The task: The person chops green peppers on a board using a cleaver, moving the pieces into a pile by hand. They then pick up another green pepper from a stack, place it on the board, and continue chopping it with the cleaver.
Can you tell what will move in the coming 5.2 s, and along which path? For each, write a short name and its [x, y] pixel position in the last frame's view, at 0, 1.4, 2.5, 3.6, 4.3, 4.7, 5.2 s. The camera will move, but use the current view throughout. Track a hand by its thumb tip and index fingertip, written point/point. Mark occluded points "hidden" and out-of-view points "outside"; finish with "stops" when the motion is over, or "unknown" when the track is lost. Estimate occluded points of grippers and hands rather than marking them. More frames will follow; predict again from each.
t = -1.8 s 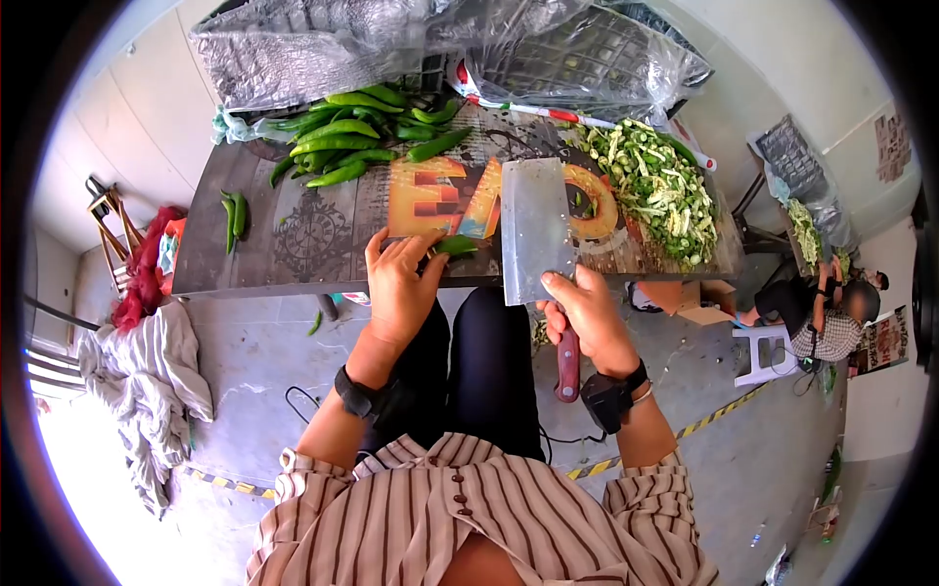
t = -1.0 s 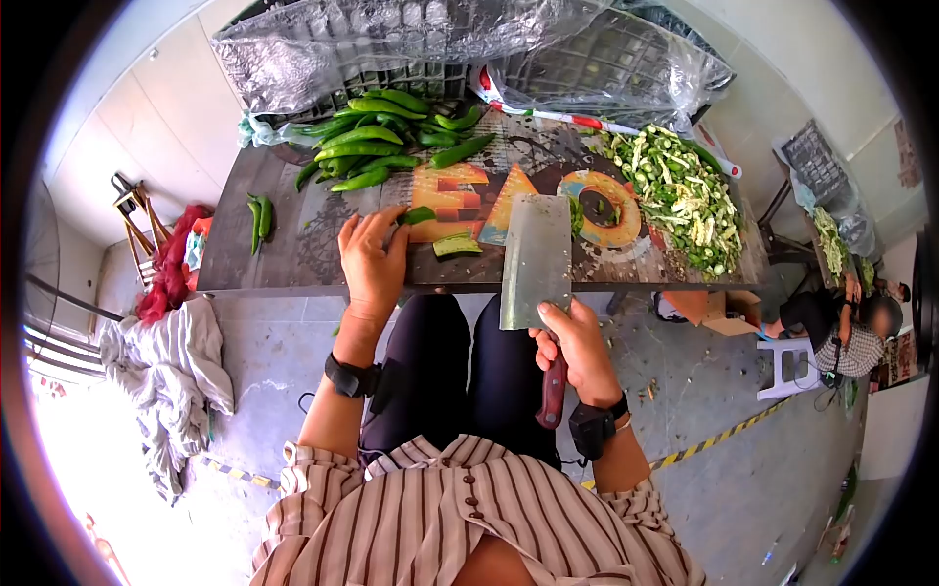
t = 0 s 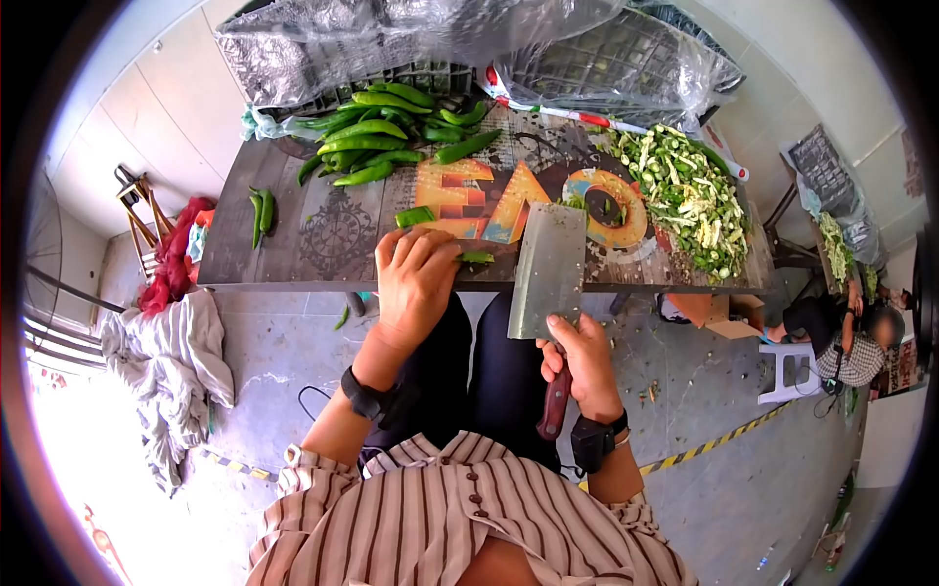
cleaver with red-brown handle: [549, 280] [513, 219] [485, 218] [471, 205] [485, 178] [485, 209] [473, 210]
green pepper piece: [474, 258] [494, 248] [488, 247] stops
left hand: [453, 266]/[455, 249] [491, 282]/[494, 261] stops
right hand: [552, 316]/[545, 320] [537, 266]/[554, 276] [519, 250]/[537, 254] [502, 236]/[524, 242] [509, 215]/[526, 225] [513, 248]/[534, 256] [503, 245]/[526, 251]

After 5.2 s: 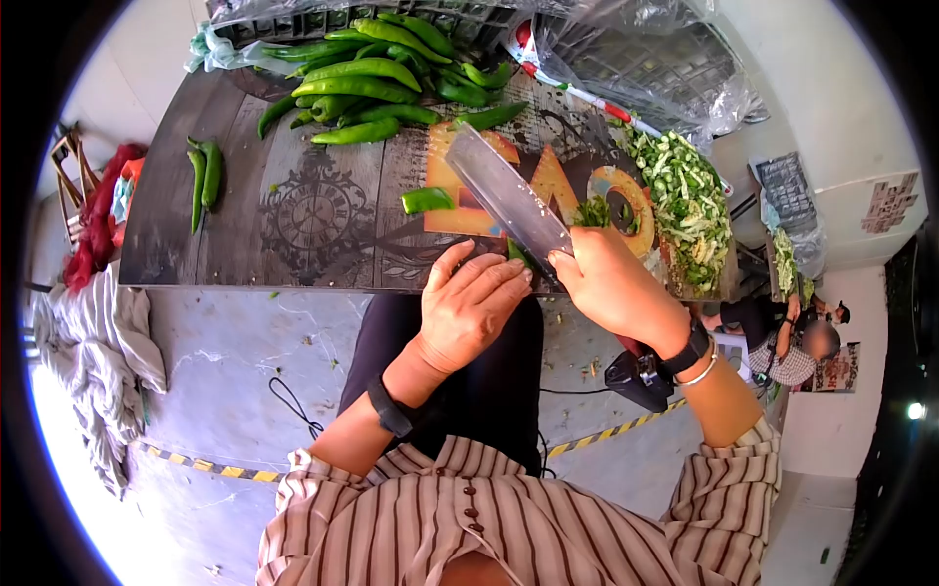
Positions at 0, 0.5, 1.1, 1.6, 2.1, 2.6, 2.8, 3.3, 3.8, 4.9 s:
cleaver with red-brown handle: [512, 205] [512, 205] [520, 203] [491, 167] [600, 178] [570, 217] [558, 212] [545, 214] [553, 207] [537, 212]
green pepper piece: [518, 255] [517, 252] [521, 259] [524, 264] [540, 262] stops
right hand: [551, 258]/[570, 265] [547, 252]/[563, 256] [543, 251]/[553, 253] [518, 214]/[510, 217] [615, 222]/[609, 231] [593, 269]/[599, 286] [585, 264]/[592, 274] [576, 267]/[586, 276] [580, 266]/[589, 274] [571, 264]/[584, 273]

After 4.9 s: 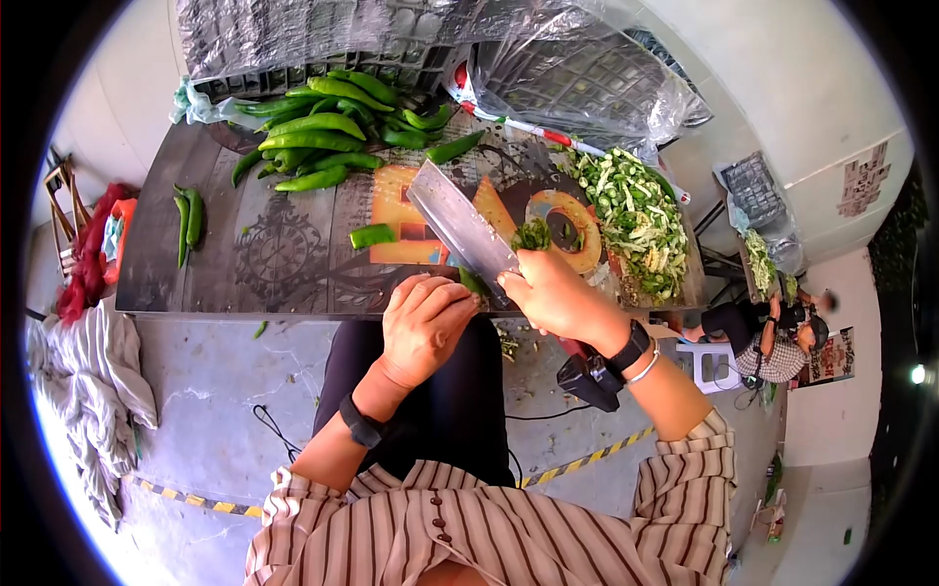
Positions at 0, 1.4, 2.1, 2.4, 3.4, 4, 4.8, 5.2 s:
cleaver with red-brown handle: [468, 237] [603, 253] [527, 270] [522, 269] [510, 266] [497, 245] stops
left hand: [470, 311]/[471, 300] [467, 309]/[473, 299] [465, 304]/[475, 287] [462, 300]/[470, 276] [465, 293]/[468, 285] stops
right hand: [501, 281]/[520, 289] [632, 301]/[612, 301] [548, 339]/[527, 304] [540, 339]/[520, 305] [530, 338]/[509, 303] [514, 308]/[496, 276] [522, 299]/[501, 275] [518, 287]/[495, 271]

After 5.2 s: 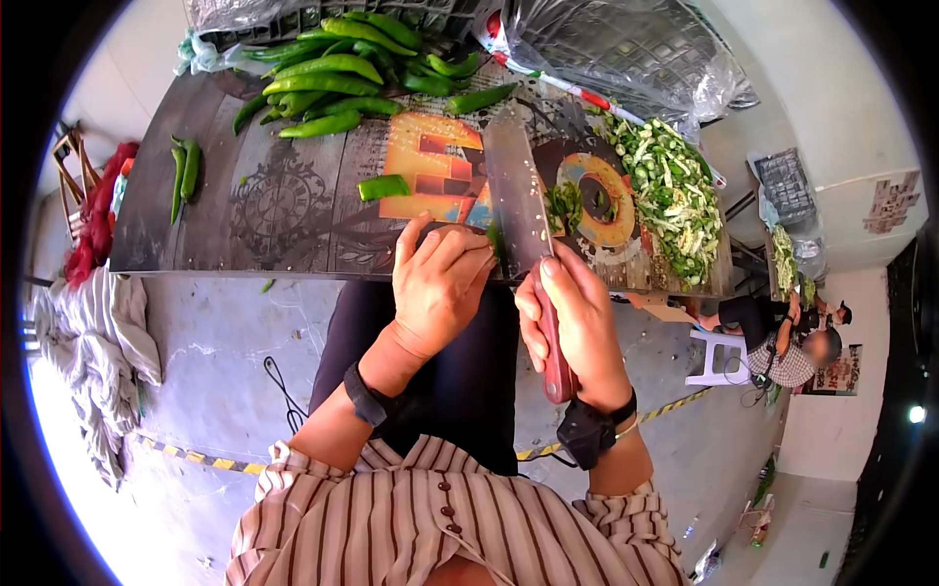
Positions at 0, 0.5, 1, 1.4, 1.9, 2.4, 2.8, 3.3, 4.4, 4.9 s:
cleaver with red-brown handle: [519, 208] [525, 229] [523, 249] [520, 255] [515, 226] [514, 245] [638, 233] [600, 239] hidden [533, 220]
right hand: [547, 258]/[521, 236] [551, 287]/[529, 258] [553, 313]/[530, 282] [554, 313]/[530, 282] [540, 269]/[515, 253] [540, 309]/[521, 277] [665, 286]/[643, 303] [628, 299]/[598, 302] unknown

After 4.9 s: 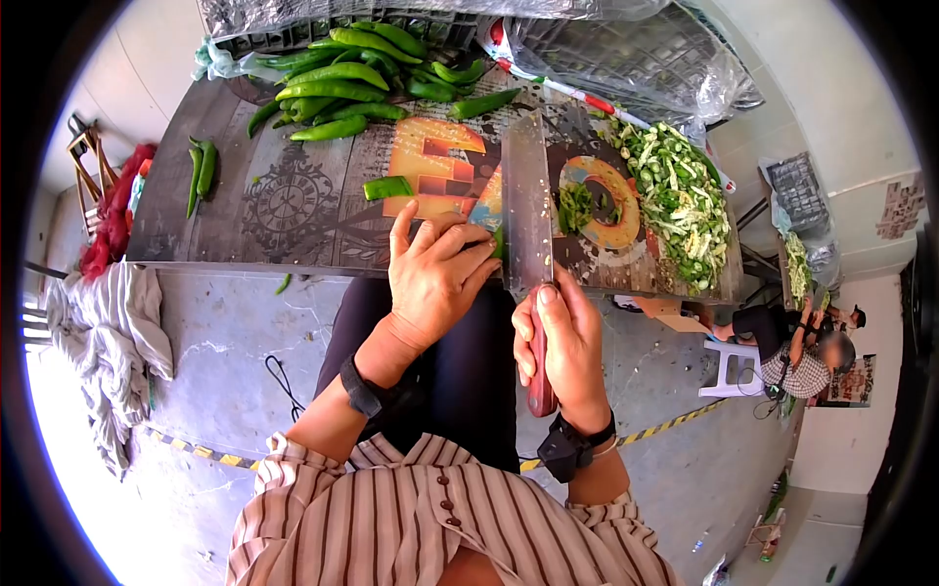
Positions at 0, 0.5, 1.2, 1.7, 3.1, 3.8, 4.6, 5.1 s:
cleaver with red-brown handle: [528, 217] [519, 199] [520, 222] [515, 202] [514, 209] [536, 205] [517, 203] [505, 198]
right hand: [546, 285]/[527, 252] [535, 259]/[522, 232] [547, 278]/[524, 280] [540, 254]/[519, 235] [539, 257]/[528, 274] [561, 269]/[537, 247] [551, 255]/[525, 243] [543, 248]/[521, 254]

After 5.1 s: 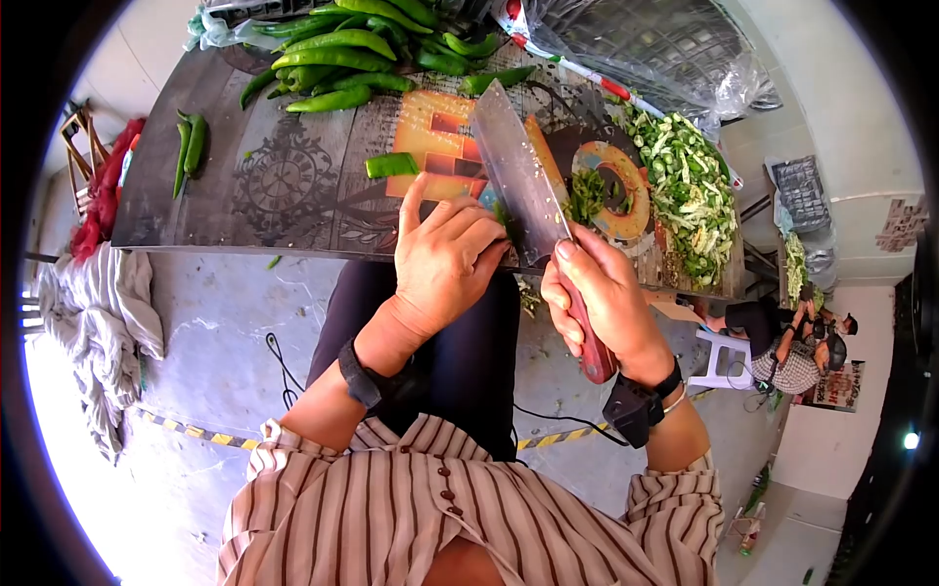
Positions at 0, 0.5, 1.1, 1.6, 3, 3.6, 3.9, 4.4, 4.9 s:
cleaver with red-brown handle: [522, 185] [523, 187] [520, 167] [535, 186] [557, 156] [519, 187] [516, 187] [523, 166] [574, 200]
green pepper piece: [500, 217] [500, 218] [505, 221] [504, 226] [505, 236] [498, 225] [497, 227] [500, 233] [498, 239]
right hand: [561, 241]/[535, 244] [558, 238]/[531, 236] [541, 212]/[527, 227] [568, 258]/[541, 241] [586, 212]/[564, 212] [555, 259]/[526, 246] [561, 241]/[535, 248] [558, 217]/[542, 235] [607, 270]/[584, 290]

